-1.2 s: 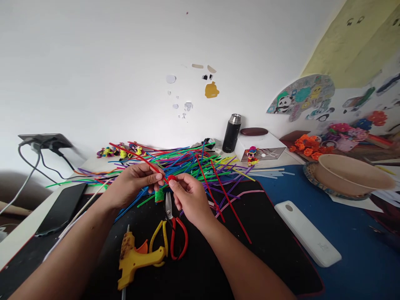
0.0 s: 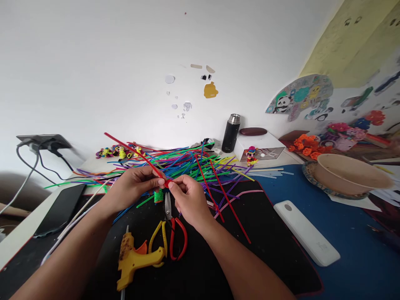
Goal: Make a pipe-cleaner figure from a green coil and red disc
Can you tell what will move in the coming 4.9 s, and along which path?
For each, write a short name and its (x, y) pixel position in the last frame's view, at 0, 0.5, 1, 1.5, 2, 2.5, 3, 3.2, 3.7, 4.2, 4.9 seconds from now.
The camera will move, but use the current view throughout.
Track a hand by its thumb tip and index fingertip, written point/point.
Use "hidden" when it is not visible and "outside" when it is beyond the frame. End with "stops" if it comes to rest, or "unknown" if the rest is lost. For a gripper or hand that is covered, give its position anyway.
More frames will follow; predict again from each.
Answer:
right hand: (165, 181)/(171, 188) (165, 181)/(170, 188) (171, 175)/(175, 183) (166, 182)/(171, 189) (165, 185)/(170, 191) (164, 189)/(168, 195) (164, 188)/(169, 194) (162, 188)/(169, 194) (162, 184)/(167, 190) (166, 184)/(170, 190) (165, 182)/(168, 187)

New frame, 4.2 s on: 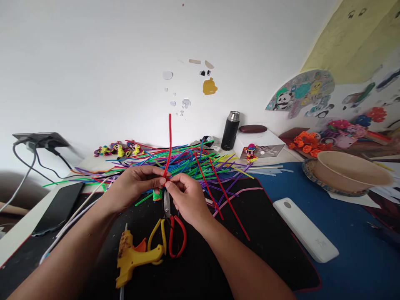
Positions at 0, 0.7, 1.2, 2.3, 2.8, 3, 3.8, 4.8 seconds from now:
red pipe cleaner with coiled end: (166, 173) (163, 172) (168, 175) (168, 178) (161, 183) (159, 180) (159, 167) (167, 177)
left hand: (169, 182)/(167, 178) (166, 182)/(166, 178) (175, 188)/(172, 184) (167, 178)/(167, 181) (158, 181)/(158, 183) (154, 177)/(154, 181) (155, 170)/(151, 173) (168, 181)/(166, 181)
right hand: (164, 182)/(169, 188) (163, 180)/(166, 185) (170, 173)/(174, 181) (174, 175)/(171, 175) (166, 180)/(167, 175) (164, 184)/(166, 177) (169, 176)/(163, 183) (171, 176)/(170, 186)

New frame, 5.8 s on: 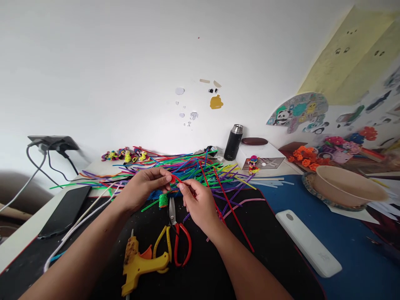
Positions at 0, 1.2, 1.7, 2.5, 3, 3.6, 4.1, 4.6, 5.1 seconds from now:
red pipe cleaner with coiled end: (174, 178) (170, 198) (108, 140) (104, 142) (110, 146) (136, 156) (154, 166) (159, 170) (160, 171)
yellow hot glue gun: (137, 264) (137, 264) (137, 264) (139, 263) (142, 240) (173, 189) (184, 182) (187, 181) (187, 181)
left hand: (174, 177)/(172, 182) (172, 201)/(166, 204) (114, 151)/(111, 154) (104, 150)/(109, 155) (107, 153)/(113, 154) (134, 160)/(137, 160) (156, 170)/(153, 169) (163, 174)/(158, 172) (165, 175)/(159, 173)
right hand: (180, 183)/(177, 189) (180, 185)/(182, 191) (171, 189)/(173, 199) (139, 294)/(146, 255) (138, 254)/(144, 239) (175, 184)/(166, 196) (184, 181)/(176, 198) stops

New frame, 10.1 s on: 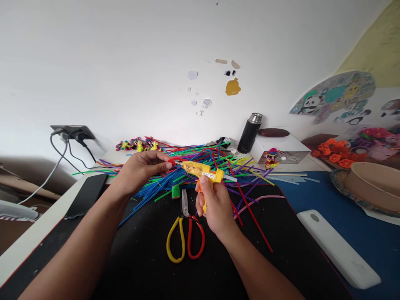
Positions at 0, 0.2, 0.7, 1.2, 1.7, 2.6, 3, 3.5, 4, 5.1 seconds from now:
red pipe cleaner with coiled end: (172, 162) (172, 162) (171, 161) (167, 158) (162, 153) (176, 169) (184, 180) stops
yellow hot glue gun: (202, 173) (203, 173) (202, 174) (199, 175) (151, 232) (143, 257) stops
left hand: (176, 166)/(170, 164) (176, 166)/(170, 164) (175, 165)/(169, 162) (171, 162)/(164, 158) (166, 158)/(160, 155) (179, 174)/(176, 174) (184, 182)/(181, 184) (186, 187)/(184, 188) (187, 190)/(183, 189) (187, 183)/(183, 182)
right hand: (203, 173)/(197, 192) (203, 173)/(197, 192) (202, 173)/(197, 193) (199, 173)/(194, 193) (149, 243)/(160, 235) (151, 226)/(155, 229) (191, 182)/(191, 177) (191, 183)/(188, 187) stops

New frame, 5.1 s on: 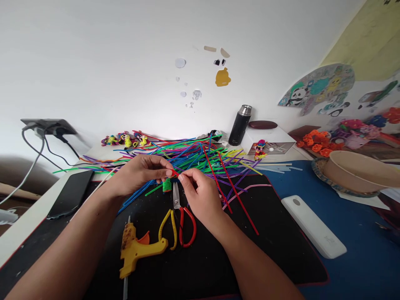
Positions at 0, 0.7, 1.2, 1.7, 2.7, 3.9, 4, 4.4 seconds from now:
red pipe cleaner with coiled end: (174, 173) (178, 171) (182, 168) (186, 167) (176, 177) (181, 171) (181, 171) (183, 168)
left hand: (176, 175)/(172, 175) (181, 173)/(177, 172) (183, 169)/(179, 167) (188, 167)/(183, 168) (177, 179)/(178, 177) (182, 172)/(178, 171) (183, 171)/(178, 170) (186, 167)/(180, 167)

